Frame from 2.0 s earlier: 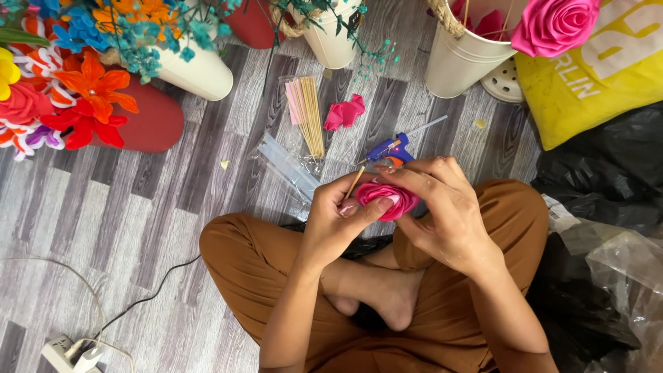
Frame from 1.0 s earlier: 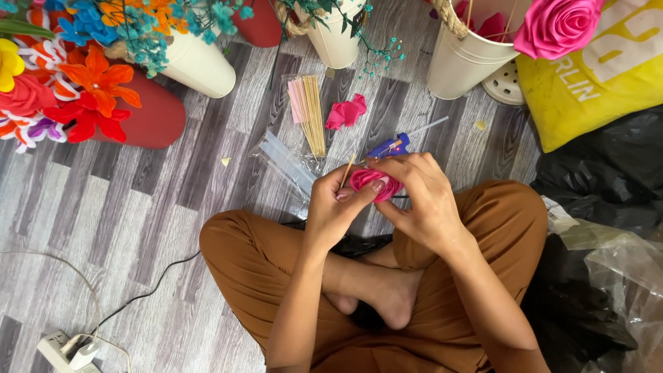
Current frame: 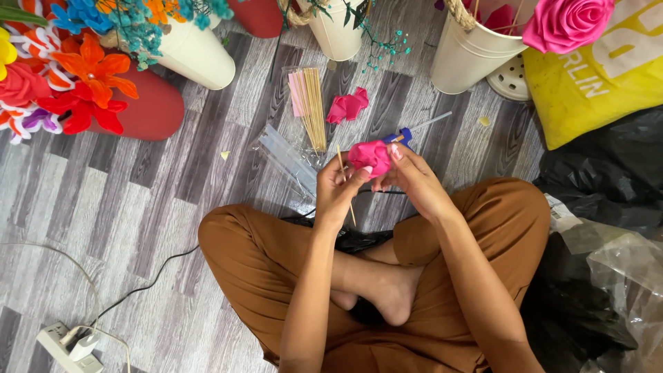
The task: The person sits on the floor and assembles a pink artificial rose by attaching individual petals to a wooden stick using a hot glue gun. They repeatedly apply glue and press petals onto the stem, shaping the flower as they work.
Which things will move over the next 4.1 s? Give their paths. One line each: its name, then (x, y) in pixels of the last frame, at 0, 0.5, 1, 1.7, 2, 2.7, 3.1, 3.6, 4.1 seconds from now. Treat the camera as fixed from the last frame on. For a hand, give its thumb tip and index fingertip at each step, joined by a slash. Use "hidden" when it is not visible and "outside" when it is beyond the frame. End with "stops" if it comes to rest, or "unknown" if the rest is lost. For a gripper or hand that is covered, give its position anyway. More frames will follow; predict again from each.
pink ribbon rose: (370, 159) (340, 169) (341, 171) (321, 157) (324, 158) (323, 161) (324, 161) (322, 159) (325, 166)
wooden stick: (347, 186) (331, 199) (333, 200) (310, 189) (313, 189) (317, 189) (318, 191) (316, 190) (324, 195)
blue hot glue gun: (397, 140) (394, 145) (394, 147) (394, 145) (396, 145) (394, 160) (397, 165) (395, 164) (406, 129)
left hand: (370, 166)/(366, 153) (335, 177)/(331, 159) (341, 179)/(336, 147) (316, 168)/(315, 153) (317, 171)/(317, 158) (318, 175)/(317, 164) (321, 177)/(320, 168) (317, 174)/(318, 167) (318, 179)/(320, 167)
right hand: (394, 148)/(374, 157) (395, 157)/(417, 148) (392, 163)/(412, 151) (382, 161)/(407, 163) (382, 161)/(408, 164) (389, 162)/(408, 145) (398, 165)/(417, 154) (394, 163)/(413, 152) (395, 145)/(419, 141)

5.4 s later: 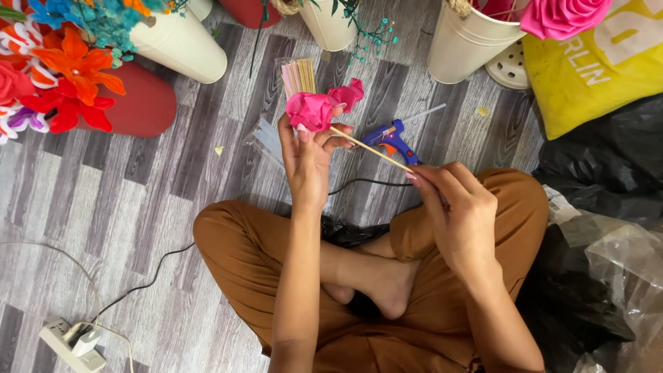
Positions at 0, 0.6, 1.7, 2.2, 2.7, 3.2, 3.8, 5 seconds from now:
pink ribbon rose: (310, 112) (311, 115) (316, 117) (309, 120) (309, 120) (317, 123) (360, 174) (384, 180)
wooden stick: (374, 151) (366, 150) (377, 149) (368, 157) (366, 159) (370, 161) (392, 188) hidden
left hand: (300, 131)/(301, 109) (303, 134)/(302, 111) (312, 140)/(311, 119) (300, 137)/(301, 125) (301, 137)/(297, 126) (309, 137)/(307, 128) (397, 216)/(348, 150) (395, 189)/(381, 147)
right hand: (412, 176)/(410, 169) (408, 174)/(408, 167) (421, 165)/(429, 167) (407, 173)/(415, 174) (398, 182)/(402, 174) (411, 187)/(404, 181) (388, 186)/(396, 188) (384, 190)/(392, 184)

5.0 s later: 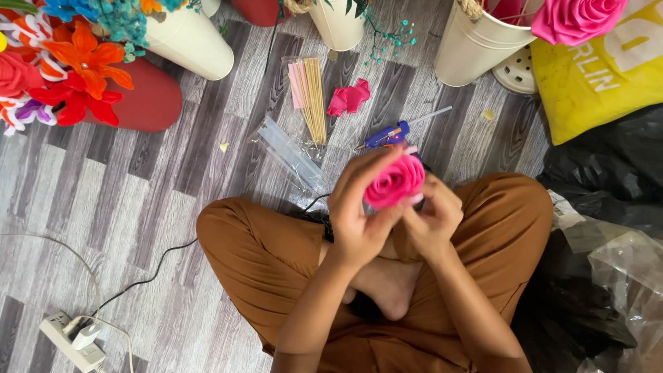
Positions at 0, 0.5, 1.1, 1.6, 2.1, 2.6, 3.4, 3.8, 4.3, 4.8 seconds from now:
pink ribbon rose: (394, 181) (397, 132) (401, 133) (398, 139) (392, 138) (379, 142) (354, 169) (372, 172) (384, 179) (380, 179)
wooden stick: hidden hidden hidden hidden hidden (399, 157) (374, 174) hidden hidden hidden
left hand: (407, 190)/(395, 148) (415, 145)/(403, 102) (419, 145)/(412, 103) (416, 152)/(408, 131) (404, 150)/(395, 135) (392, 142)/(391, 113) (357, 165)/(359, 146) (371, 173)/(372, 143) (411, 202)/(385, 143) (382, 185)/(379, 182)
right hand: (392, 191)/(400, 185) (403, 151)/(407, 148) (401, 157)/(397, 159) (392, 156)/(402, 158) (394, 160)/(398, 161) (388, 158)/(390, 154) (370, 173)/(368, 175) (376, 172)/(377, 176) (381, 178)/(382, 177) (372, 189)/(376, 181)

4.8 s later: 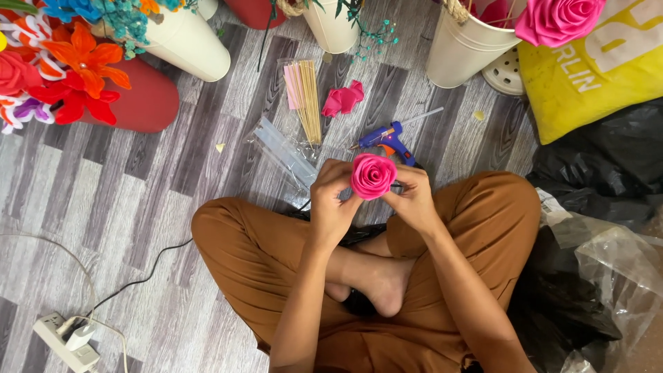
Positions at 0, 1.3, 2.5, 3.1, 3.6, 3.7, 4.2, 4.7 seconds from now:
pink ribbon rose: (373, 176) (390, 134) (312, 166) (298, 145) (307, 121) (294, 119) (289, 118) (277, 127)
wooden stick: hidden (376, 159) (325, 200) (310, 172) (315, 150) (303, 148) (313, 165) (308, 175)
pink ribbon petal: (353, 93) (353, 93) (353, 93) (362, 84) (332, 127) (324, 128) (334, 140) (325, 143)
pink ribbon petal: hidden hidden (348, 96) (359, 89) (343, 173) stops
left hand: (375, 182)/(372, 179) (368, 166)/(378, 148) (323, 178)/(334, 183) (329, 156)/(330, 149) (339, 145)/(325, 160) (322, 135)/(314, 155) (323, 137)/(323, 132) (310, 144)/(312, 142)
right hand: (366, 186)/(369, 178) (373, 145)/(375, 119) (377, 110)/(376, 96) (368, 82)/(370, 77) (332, 127)/(325, 113) (327, 124)/(317, 112) (348, 147)/(346, 140) (381, 155)/(405, 140)

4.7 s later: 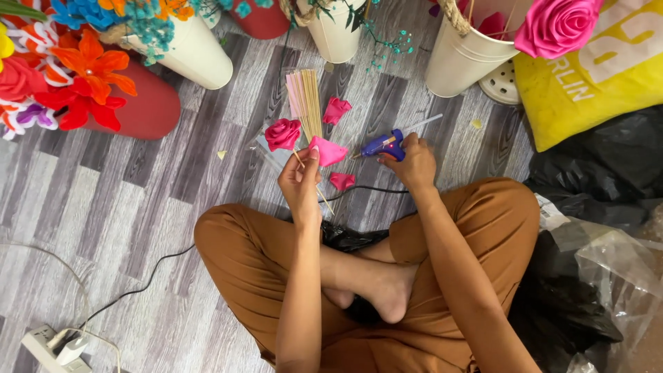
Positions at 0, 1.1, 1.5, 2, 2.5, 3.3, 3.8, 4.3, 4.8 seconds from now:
pink ribbon rose: (283, 135) (318, 128) (317, 128) (309, 125) (296, 123) (287, 122) (305, 121) (302, 122) (328, 119)
wooden stick: (313, 182) (328, 163) (327, 163) (322, 163) (322, 175) (318, 172) (342, 178) (343, 178) (349, 187)
blue hot glue gun: (386, 146) (402, 124) (403, 124) (405, 123) (404, 124) (404, 125) (388, 141) (413, 135) (413, 135)
pink ribbon petal: (329, 151) (356, 145) (357, 147) (350, 143) (337, 140) (329, 137) (362, 143) (360, 140) (393, 137)
left hand: (316, 152)/(317, 150) (344, 147)/(342, 142) (343, 148)/(341, 143) (335, 145)/(334, 140) (327, 144)/(326, 140) (320, 142)/(319, 137) (344, 145)/(344, 140) (341, 144)/(343, 142) (340, 141)/(360, 140)
right hand: (382, 163)/(405, 148) (389, 141)/(413, 129) (392, 142)/(415, 128) (394, 141)/(417, 127) (395, 141)/(417, 129) (393, 142)/(415, 129) (375, 161)/(391, 142) (360, 161)/(357, 160) (393, 146)/(397, 146)

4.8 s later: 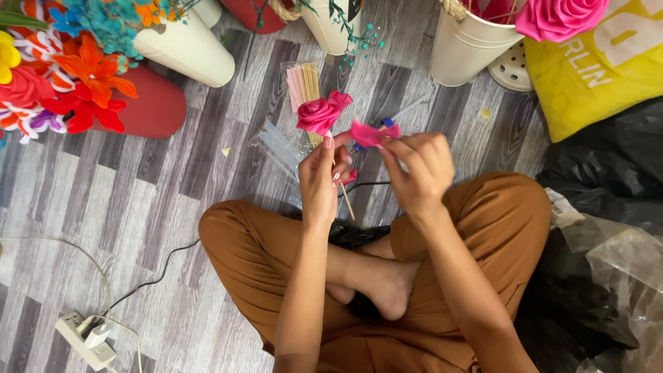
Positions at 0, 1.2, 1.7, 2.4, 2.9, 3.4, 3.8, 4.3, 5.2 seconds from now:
pink ribbon rose: (317, 115) (374, 236) (375, 242) (380, 247) (380, 253) (366, 260) (375, 225) (383, 217) (387, 211)
pink ribbon petal: (373, 134) (391, 276) (387, 279) (393, 281) (395, 284) hidden hidden hidden hidden
left hand: (329, 137)/(351, 135) (363, 248)/(382, 215) (359, 255)/(390, 218) (346, 280)/(389, 234) (386, 218)/(379, 235) (372, 205)/(364, 227) (382, 210)/(371, 212) (392, 209)/(378, 205) (382, 215)/(389, 222)
right hand: (380, 142)/(383, 142) (396, 286)/(413, 270) (400, 279)/(415, 267) (399, 279)/(414, 267) (416, 292)/(420, 275) (431, 246)/(395, 211) (411, 227)/(384, 207) (413, 216)/(388, 202) (408, 194)/(390, 205)

